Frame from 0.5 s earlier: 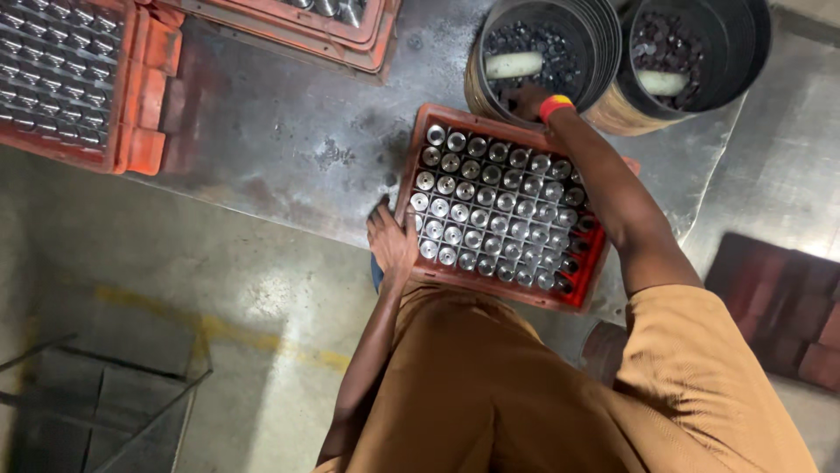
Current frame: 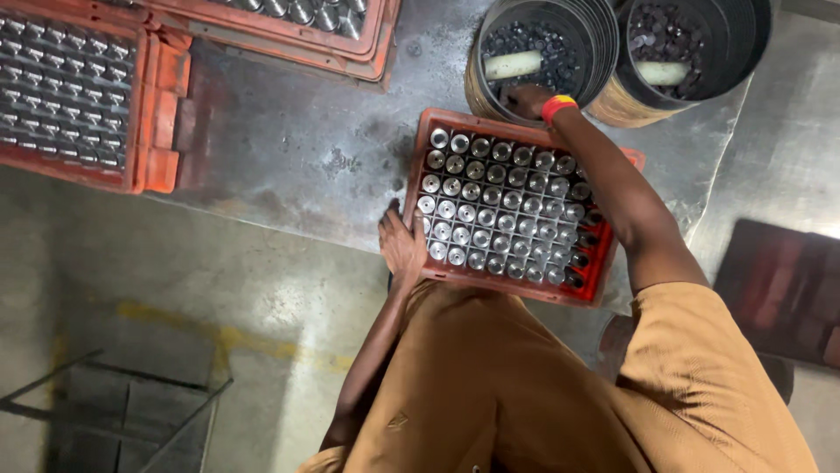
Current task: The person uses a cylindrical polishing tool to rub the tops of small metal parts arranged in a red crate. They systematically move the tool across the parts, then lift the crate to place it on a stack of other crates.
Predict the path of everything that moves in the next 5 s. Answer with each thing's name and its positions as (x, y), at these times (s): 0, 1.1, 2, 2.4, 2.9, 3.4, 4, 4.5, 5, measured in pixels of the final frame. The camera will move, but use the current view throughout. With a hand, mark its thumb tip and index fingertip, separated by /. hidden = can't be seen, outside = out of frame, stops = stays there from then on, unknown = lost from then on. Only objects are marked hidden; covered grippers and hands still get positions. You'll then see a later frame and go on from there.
handful of small dark metal parts: (517, 100) (547, 72) (488, 180) (482, 176) (481, 194) (469, 232) (494, 220) (472, 213) (477, 238)
left hand: (419, 212)/(395, 204) (408, 209)/(387, 196) (440, 203)/(453, 203) (438, 205)/(439, 201) (436, 213)/(439, 210) (453, 209)/(453, 216) (429, 219)/(433, 224) (434, 219)/(437, 220) (445, 230)/(445, 222)
right hand: (492, 112)/(489, 99) (538, 42)/(530, 37) (478, 172)/(481, 163) (474, 176)/(479, 159) (485, 199)/(476, 186) (463, 230)/(466, 216) (483, 218)/(485, 206) (469, 225)/(471, 204) (476, 243)/(474, 232)

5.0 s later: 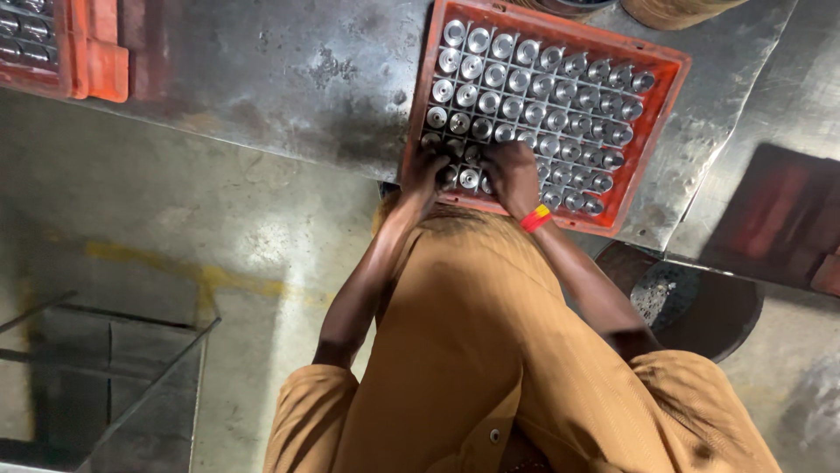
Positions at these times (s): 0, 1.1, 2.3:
handful of small dark metal parts: (487, 160) (473, 169) (500, 96)
left hand: (451, 151)/(451, 142) (434, 145)/(438, 154) (421, 129)/(428, 122)
right hand: (485, 165)/(484, 153) (473, 175)/(475, 171) (489, 85)/(488, 83)

